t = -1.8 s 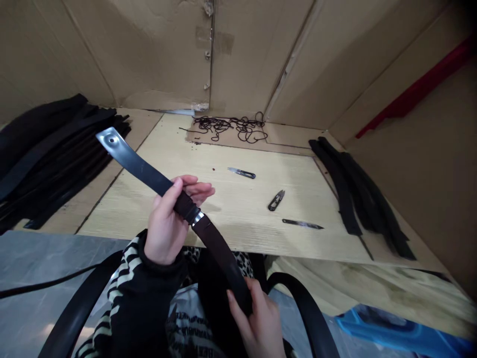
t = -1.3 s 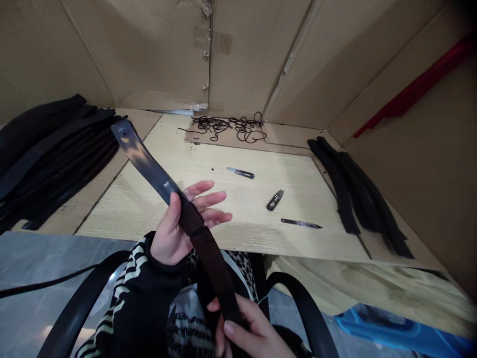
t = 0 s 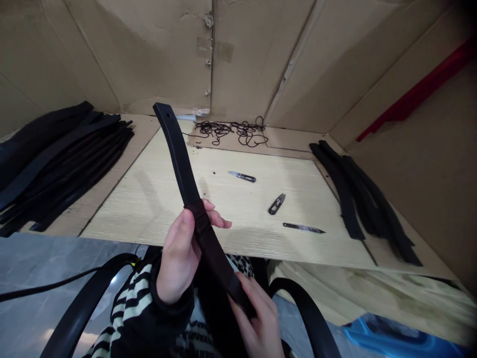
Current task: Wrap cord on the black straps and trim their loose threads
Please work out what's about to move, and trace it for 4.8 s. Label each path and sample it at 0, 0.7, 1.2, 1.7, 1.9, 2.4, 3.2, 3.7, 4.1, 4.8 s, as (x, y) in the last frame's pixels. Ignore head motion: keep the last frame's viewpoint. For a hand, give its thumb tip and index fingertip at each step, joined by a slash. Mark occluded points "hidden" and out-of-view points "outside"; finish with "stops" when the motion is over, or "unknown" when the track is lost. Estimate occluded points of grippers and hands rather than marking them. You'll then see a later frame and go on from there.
black strap with dark brown wrap: (206, 235) (211, 234) (212, 234) (217, 234) (215, 232) (218, 232) (219, 231) (223, 230) (219, 228) (218, 228)
left hand: (186, 203)/(213, 204) (214, 232)/(227, 227) (220, 250)/(232, 233) (234, 267)/(236, 244) (230, 247)/(233, 241) (239, 260)/(239, 250) (242, 257)/(239, 248) (250, 277)/(248, 255) (242, 261)/(245, 259) (231, 257)/(237, 246)
right hand: (234, 296)/(229, 274) (233, 293)/(231, 271) (230, 290)/(228, 270) (229, 290)/(227, 269) (229, 290)/(226, 268) (228, 288)/(227, 265) (227, 287)/(225, 262) (228, 286)/(228, 262) (227, 284)/(227, 255) (230, 294)/(230, 264)

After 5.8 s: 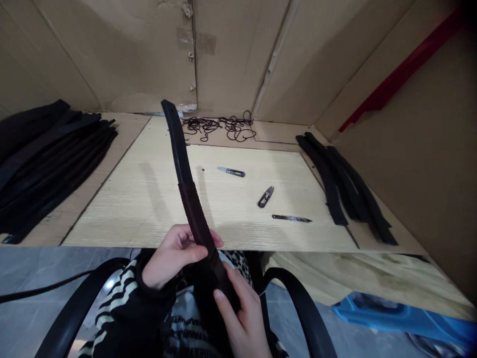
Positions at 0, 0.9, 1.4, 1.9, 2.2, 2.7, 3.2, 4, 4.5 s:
black strap with dark brown wrap: (200, 229) (200, 228) (199, 226) (199, 229) (198, 227) (201, 226) (197, 229) (197, 228) (189, 232)
left hand: (212, 248)/(216, 240) (210, 263)/(217, 242) (209, 255)/(216, 240) (211, 256)/(216, 242) (209, 254)/(215, 240) (215, 262)/(216, 241) (214, 260)/(217, 247) (181, 241)/(213, 224) (168, 219)/(198, 202)

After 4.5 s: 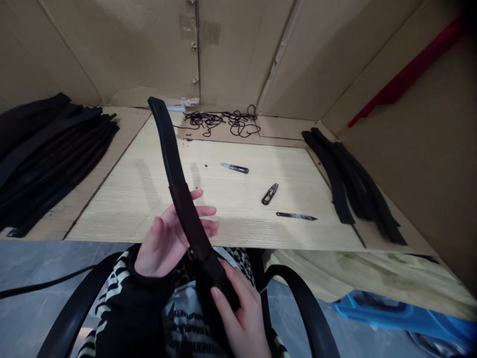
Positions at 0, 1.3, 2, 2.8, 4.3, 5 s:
black strap with dark brown wrap: (193, 229) (182, 240) (192, 241) (205, 228) (189, 228) (177, 228)
left hand: (172, 216)/(202, 198) (170, 181)/(176, 199) (202, 198)/(200, 210) (231, 236)/(235, 271) (159, 222)/(186, 203) (168, 219)/(188, 221)
right hand: (215, 286)/(215, 260) (205, 312)/(209, 307) (207, 304)/(211, 303) (214, 292)/(215, 261) (217, 298)/(215, 280) (217, 298)/(214, 279)

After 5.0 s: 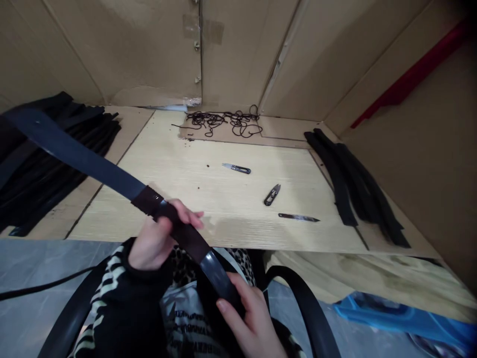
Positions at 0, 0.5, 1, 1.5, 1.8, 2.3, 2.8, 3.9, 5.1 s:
black strap with dark brown wrap: (179, 229) (189, 220) (188, 223) (188, 225) (189, 232) (189, 236) (185, 240) (195, 236) (197, 233)
left hand: (172, 221)/(191, 223) (155, 195)/(185, 190) (149, 189)/(177, 190) (158, 203)/(180, 186) (174, 207)/(173, 196) (166, 201)/(195, 200) (150, 207)/(193, 203) (173, 225)/(209, 222) (174, 234)/(212, 223)
right hand: (219, 300)/(215, 280) (225, 294)/(221, 274) (225, 296)/(218, 281) (224, 315)/(213, 298) (223, 287)/(207, 303) (226, 293)/(216, 316) (229, 296)/(217, 318) (230, 295)/(218, 321) (229, 292)/(216, 318)

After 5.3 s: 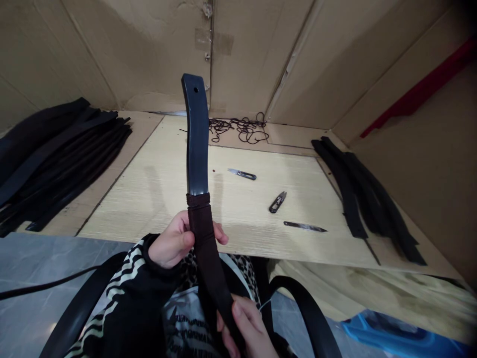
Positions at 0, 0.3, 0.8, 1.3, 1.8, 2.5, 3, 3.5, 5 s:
left hand: (190, 235)/(220, 235) (200, 249)/(226, 239) (189, 239)/(226, 243) (199, 244)/(226, 245) (190, 251)/(228, 248) (195, 261)/(232, 250) (195, 257)/(230, 258) (193, 259)/(236, 257) (186, 231)/(229, 243)

